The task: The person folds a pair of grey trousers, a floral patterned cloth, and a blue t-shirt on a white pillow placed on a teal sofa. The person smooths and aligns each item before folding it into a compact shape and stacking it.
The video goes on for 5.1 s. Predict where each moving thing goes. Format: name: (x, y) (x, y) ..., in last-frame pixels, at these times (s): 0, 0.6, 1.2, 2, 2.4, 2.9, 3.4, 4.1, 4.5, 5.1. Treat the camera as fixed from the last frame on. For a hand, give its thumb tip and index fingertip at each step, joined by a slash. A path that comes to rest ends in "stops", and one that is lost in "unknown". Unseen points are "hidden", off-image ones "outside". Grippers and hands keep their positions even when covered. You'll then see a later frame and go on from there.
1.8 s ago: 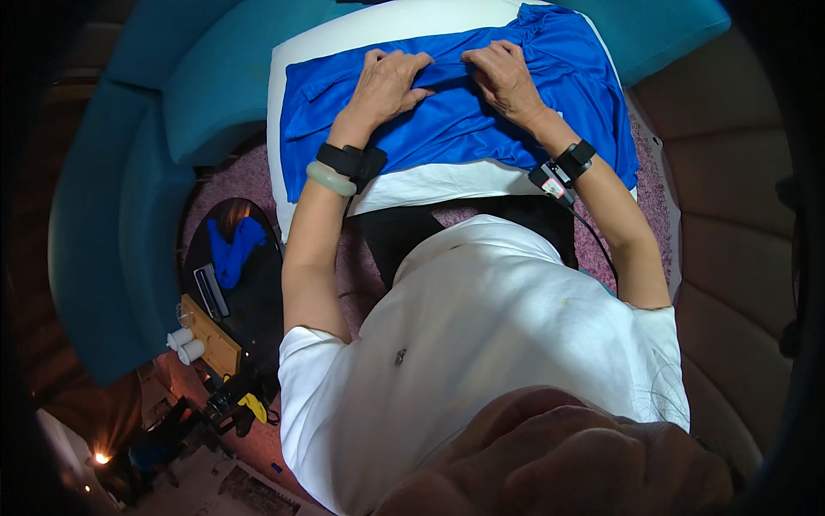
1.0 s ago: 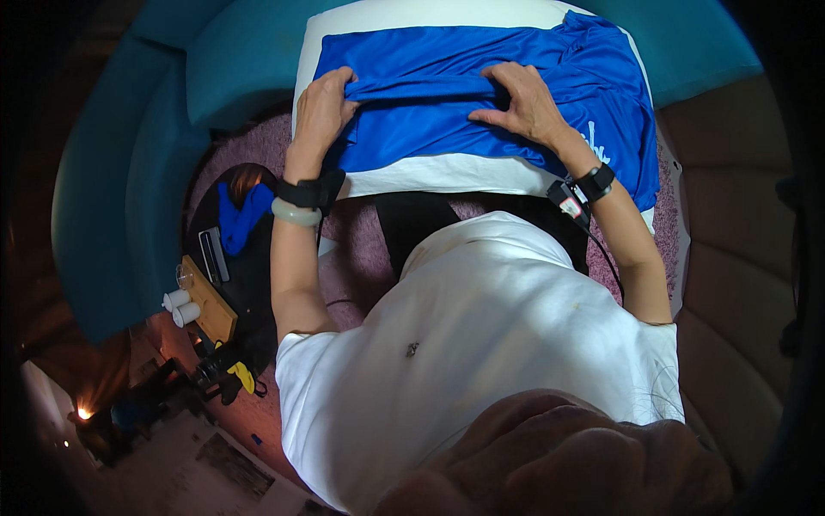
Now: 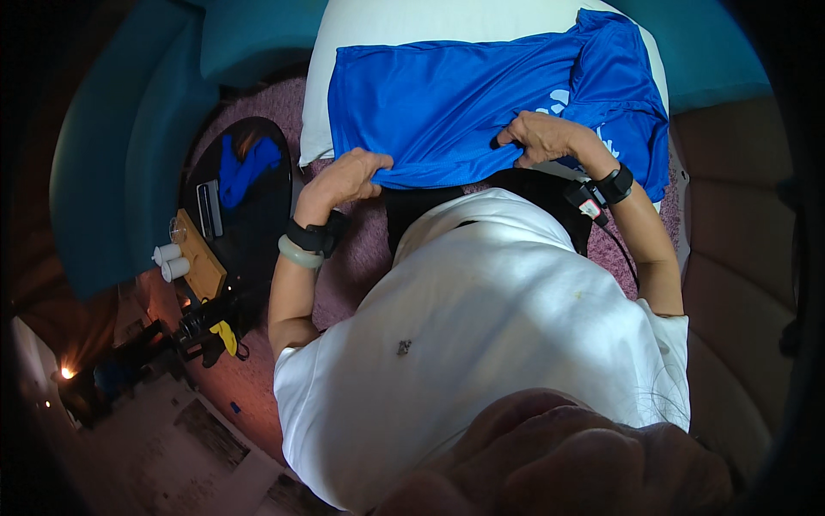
blue t-shirt: (496, 106) (489, 109) (490, 109) (491, 108) (492, 107) (485, 108) (479, 108) (492, 85) (484, 105) (484, 105)
left hand: (373, 187)/(383, 165) (353, 79)/(354, 78) (356, 72)/(337, 64) (360, 61)/(347, 57) (353, 56)/(344, 52) (317, 72)/(315, 59) (317, 55)/(311, 47) (333, 14)/(320, 22) (336, 66)/(314, 72) (411, 51)/(400, 22)
right hand: (520, 167)/(502, 145) (491, 59)/(497, 60) (496, 57)/(502, 56) (497, 53)/(505, 51) (492, 54)/(497, 38) (508, 58)/(507, 44) (509, 50)/(508, 46) (503, 21)/(503, 3) (412, 66)/(410, 25) (416, 76)/(416, 29)

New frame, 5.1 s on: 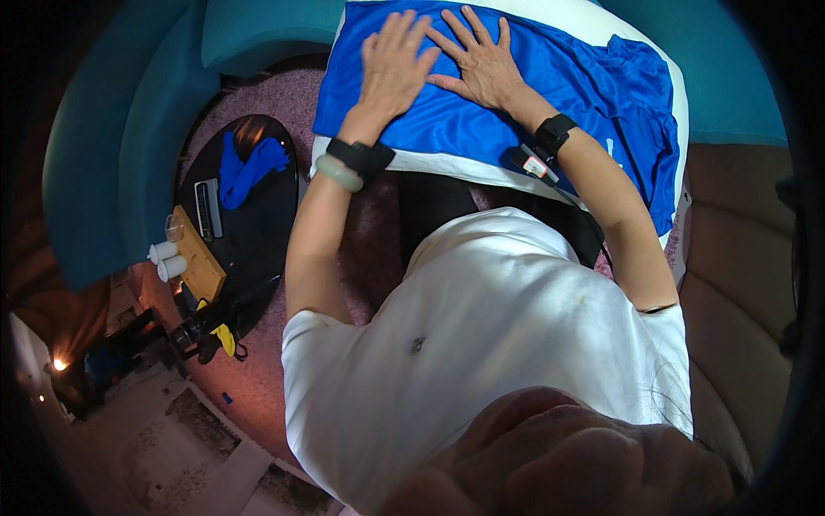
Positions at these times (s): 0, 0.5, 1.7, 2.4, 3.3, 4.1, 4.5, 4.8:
blue t-shirt: (500, 114) (506, 110) (507, 109) (515, 103) (553, 117) (549, 111) stops
left hand: (428, 53)/(417, 21) (372, 39)/(342, 17) (449, 41)/(431, 10) (372, 54)/(342, 42) (542, 111)/(547, 69) (560, 113)/(575, 81) stops
right hand: (431, 79)/(434, 30) (432, 80)/(433, 30) (457, 77)/(456, 37) (503, 46)/(516, 15) (645, 95)/(652, 76) (608, 54)/(603, 39) (615, 53)/(615, 42) (583, 62)/(578, 40)

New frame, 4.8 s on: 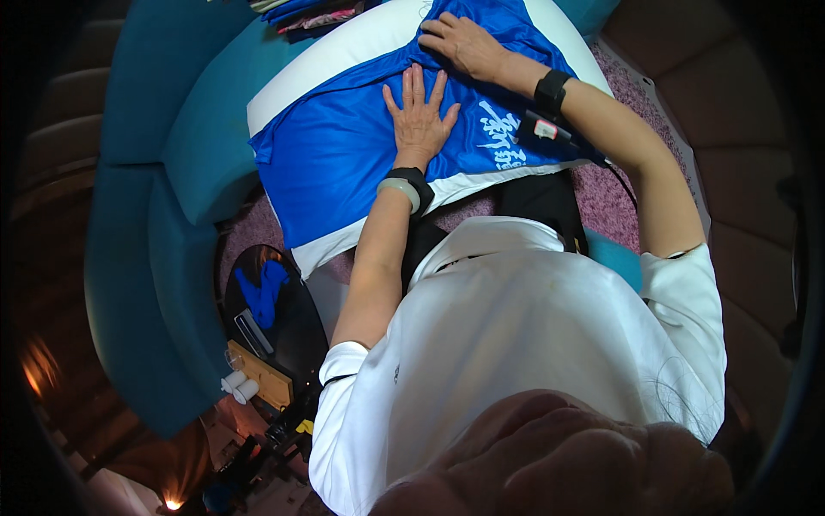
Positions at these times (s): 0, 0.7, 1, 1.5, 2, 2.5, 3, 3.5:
right hand: (437, 51)/(417, 38) (443, 32)/(427, 16) (443, 34)/(436, 14) (428, 48)/(423, 21) (452, 27)/(453, 2) outside (440, 26)/outside (541, 58)/(549, 38)

